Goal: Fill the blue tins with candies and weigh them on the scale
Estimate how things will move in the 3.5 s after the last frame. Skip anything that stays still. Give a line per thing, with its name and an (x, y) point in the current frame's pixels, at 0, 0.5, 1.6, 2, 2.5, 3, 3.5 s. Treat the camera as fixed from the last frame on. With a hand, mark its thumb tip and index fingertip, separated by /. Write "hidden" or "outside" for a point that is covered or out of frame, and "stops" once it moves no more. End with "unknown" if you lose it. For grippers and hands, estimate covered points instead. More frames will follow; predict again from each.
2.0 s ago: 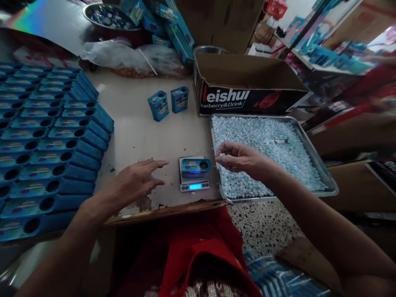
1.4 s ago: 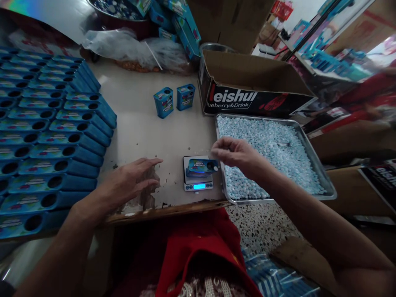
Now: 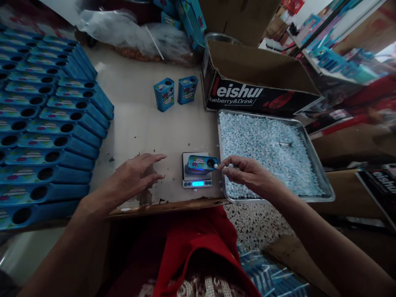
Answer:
left hand: (164, 174)/(166, 156) (156, 176)/(159, 160) (168, 176)/(169, 158) (172, 172)/(173, 154) (166, 173)/(168, 154) (164, 174)/(167, 156) (174, 171)/(174, 151)
right hand: (222, 168)/(220, 173) (212, 167)/(207, 160) (223, 157)/(222, 157) (204, 165)/(208, 161) (214, 161)/(205, 163) (232, 153)/(227, 147) (250, 156)/(251, 154)

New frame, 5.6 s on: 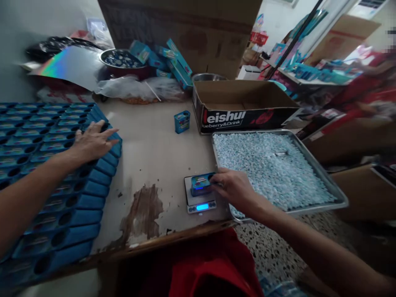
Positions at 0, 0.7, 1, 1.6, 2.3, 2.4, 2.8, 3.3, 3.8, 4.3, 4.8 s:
blue candy tin: (202, 184) (205, 185) (205, 185) (205, 185) (206, 184) (209, 181) (238, 163) (238, 163) (227, 163) (199, 184) (201, 187)
left hand: (123, 140)/(119, 131) (145, 176)/(149, 160) (150, 207)/(154, 186) (178, 208)/(180, 189) (204, 192)/(202, 180) (206, 185)/(207, 177) (243, 169)/(250, 170) (235, 166)/(247, 167) (220, 163)/(225, 159) (205, 193)/(194, 179) (160, 201)/(147, 182)
right hand: (210, 185)/(212, 188) (222, 156)/(220, 155) (234, 169)/(233, 169) (244, 176)/(245, 176) (243, 179)/(239, 178) (240, 177)/(236, 173) (246, 164)/(241, 163) (241, 163)/(236, 160) (240, 165)/(236, 163) (234, 172)/(232, 174) (226, 180)/(225, 179)

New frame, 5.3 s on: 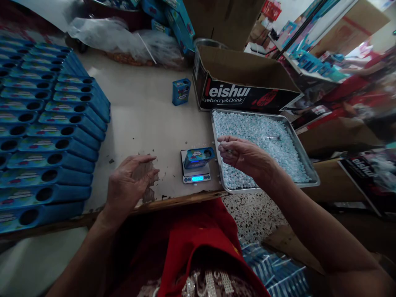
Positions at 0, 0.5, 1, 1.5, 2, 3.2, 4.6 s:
blue candy tin: (199, 158) (199, 158) (208, 153) (218, 146) (187, 142) (75, 64) hidden
blue candy tin: (181, 92) (181, 92) (181, 92) (181, 92) (181, 92) (179, 90) (202, 158)
left hand: (157, 169)/(155, 159) (167, 167)/(164, 156) (204, 157)/(208, 149) (214, 148)/(216, 141) (187, 146)/(178, 132) (92, 73)/(90, 70) (118, 123)/(123, 105)
right hand: (220, 146)/(220, 141) (216, 142)/(211, 144) (235, 148)/(232, 142) (232, 148)/(232, 147) (215, 176)/(211, 176) (195, 94)/(188, 89) (238, 129)/(237, 125)

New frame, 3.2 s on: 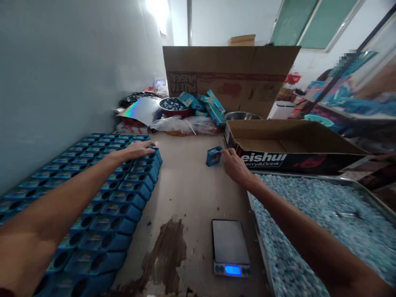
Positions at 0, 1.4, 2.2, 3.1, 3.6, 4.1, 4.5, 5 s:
blue candy tin: (214, 156) (240, 243) (240, 243) (263, 245) (268, 225) (253, 247) (281, 249) (285, 245)
left hand: (158, 151)/(157, 148) (166, 197)/(171, 179) (202, 261)/(205, 235) (253, 240)/(263, 235) (257, 227)/(252, 212) (241, 243)/(239, 231) (255, 237)/(267, 233) (258, 235)/(274, 234)
right hand: (228, 161)/(222, 156) (283, 197)/(281, 191) (313, 253)/(309, 244) (292, 224)/(279, 225) (287, 229)/(282, 230) (291, 235)/(287, 223) (283, 229)/(278, 232) (289, 233)/(285, 234)

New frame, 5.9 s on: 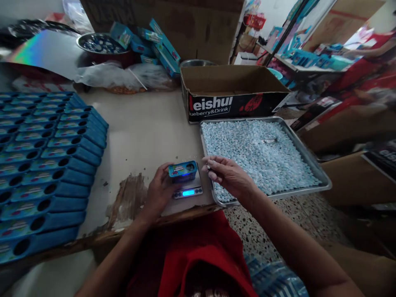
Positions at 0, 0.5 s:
left hand: (181, 180)/(172, 166) (146, 187)/(141, 177)
right hand: (208, 161)/(205, 161) (190, 166)/(182, 160)

